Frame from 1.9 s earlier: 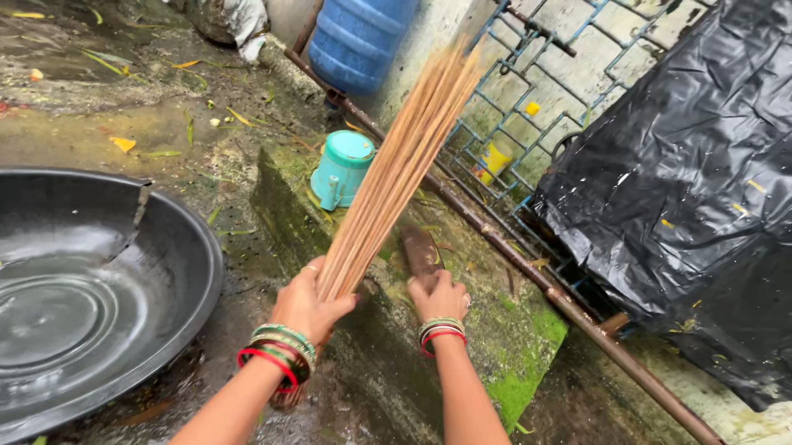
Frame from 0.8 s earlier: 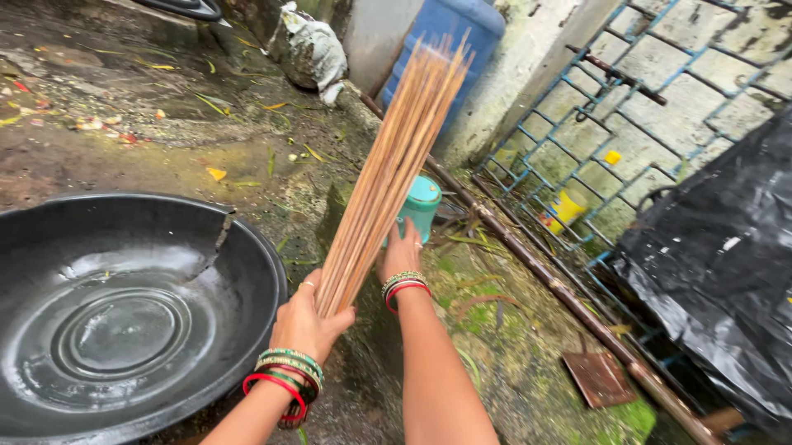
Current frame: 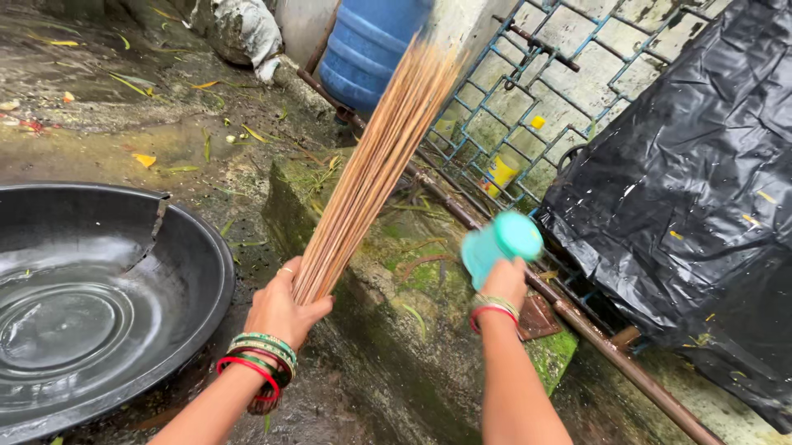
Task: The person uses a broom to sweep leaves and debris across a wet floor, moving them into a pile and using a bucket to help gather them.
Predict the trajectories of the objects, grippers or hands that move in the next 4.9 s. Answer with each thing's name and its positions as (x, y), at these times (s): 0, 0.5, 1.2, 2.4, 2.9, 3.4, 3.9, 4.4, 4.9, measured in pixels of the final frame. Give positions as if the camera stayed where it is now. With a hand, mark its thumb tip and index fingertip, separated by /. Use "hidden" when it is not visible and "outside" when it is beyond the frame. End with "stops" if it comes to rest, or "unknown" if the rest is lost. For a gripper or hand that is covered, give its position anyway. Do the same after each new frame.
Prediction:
stick broom: (349, 213) (362, 225) (320, 163) (355, 174) (414, 206) (395, 226) (357, 294) (369, 331) (343, 304)
teal plastic mug: (500, 248) (520, 284) stops
oval scrub brush with red bristles: (389, 182) (389, 182) (389, 182) (413, 198) (503, 300) (470, 320) stops
left hand: (328, 299)/(299, 258) (359, 301)/(325, 266) (324, 222)/(293, 201) (353, 239)/(323, 212) (406, 269)/(378, 239) (349, 216)/(372, 257) (196, 207)/(255, 260) (150, 192)/(232, 243) (171, 188)/(248, 239)
right hand: (501, 270)/(498, 269) (398, 229)/(382, 243) (386, 213)/(385, 211) (430, 211)/(444, 201) (476, 312)/(461, 302) (370, 255)/(370, 254) (335, 314)/(345, 314) (337, 327)/(358, 317) (312, 312)/(327, 305)

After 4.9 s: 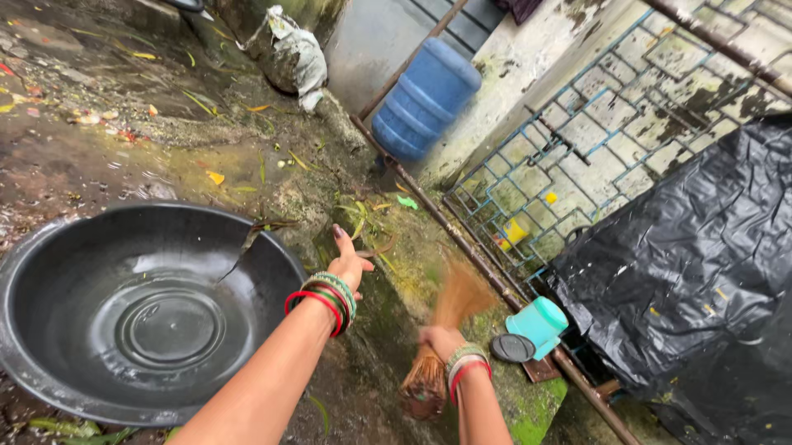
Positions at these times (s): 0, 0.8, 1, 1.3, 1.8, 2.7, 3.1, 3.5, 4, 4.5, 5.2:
stick broom: (445, 324) (382, 286) (406, 312) (409, 295) (421, 323) (435, 336) (446, 352) (469, 340) (465, 323) (435, 321) (373, 282)
left hand: (337, 228)/(371, 267) (307, 217)/(347, 257) (309, 217)/(349, 256) (307, 224)/(347, 261) (318, 224)/(356, 262) (352, 229)/(365, 278) (376, 236)/(386, 283) (398, 241)/(402, 284) (394, 281)/(386, 287) (363, 274)/(353, 277) (327, 261)/(323, 261)
right hand: (424, 328)/(429, 323) (380, 318)/(389, 287) (383, 316)/(394, 297) (391, 309)/(406, 295) (402, 305)/(408, 309) (408, 334)/(447, 334) (404, 368)/(454, 361) (433, 363)/(478, 356) (428, 347)/(475, 342) (401, 330)/(438, 333) (359, 328)/(378, 302)

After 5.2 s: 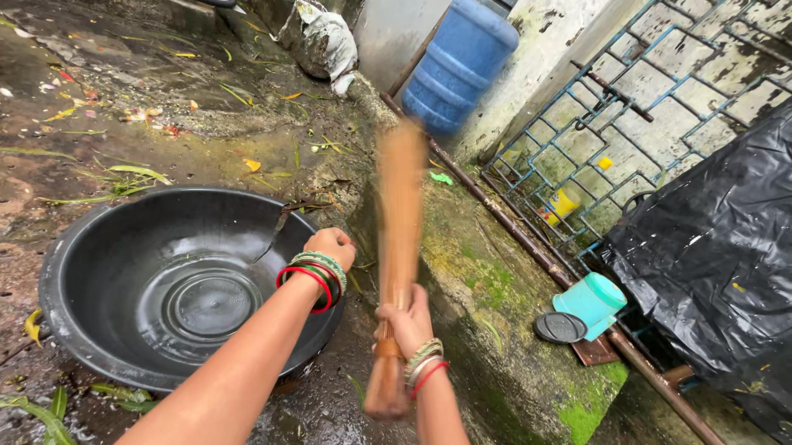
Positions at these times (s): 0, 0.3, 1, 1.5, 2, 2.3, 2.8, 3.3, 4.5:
stick broom: (397, 266) (409, 287) (390, 298) (410, 284) (392, 333) (369, 339) outside hidden outside
left hand: (351, 244)/(348, 246) (350, 242)/(347, 241) (343, 250)/(341, 251) (354, 273)/(350, 267) (333, 297)/(323, 286) (246, 353)/(237, 334) outside unknown
right hand: (382, 313)/(404, 287) (395, 297)/(398, 297) (366, 316)/(385, 306) (423, 406)/(448, 341) (393, 434)/(422, 368) (338, 410)/(390, 355) outside unknown

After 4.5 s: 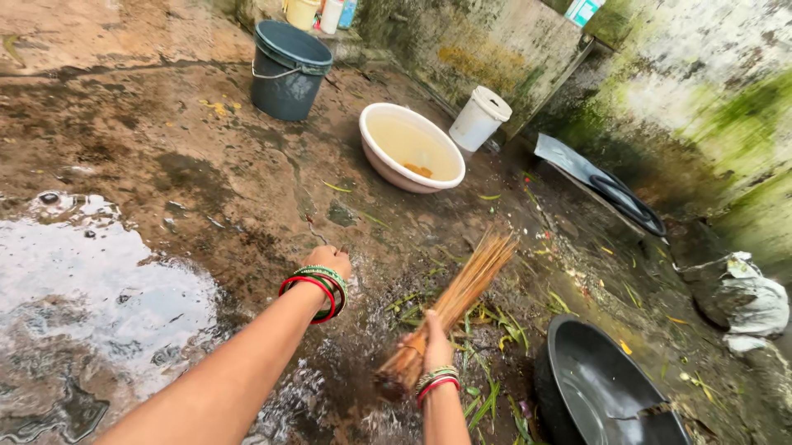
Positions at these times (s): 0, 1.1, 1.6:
stick broom: (450, 307) (369, 321) (368, 333)
left hand: (342, 255)/(339, 262) (351, 260)/(347, 266) (378, 268)/(375, 278)
right hand: (426, 318)/(414, 327) (366, 352)/(383, 357) (405, 429)/(430, 410)

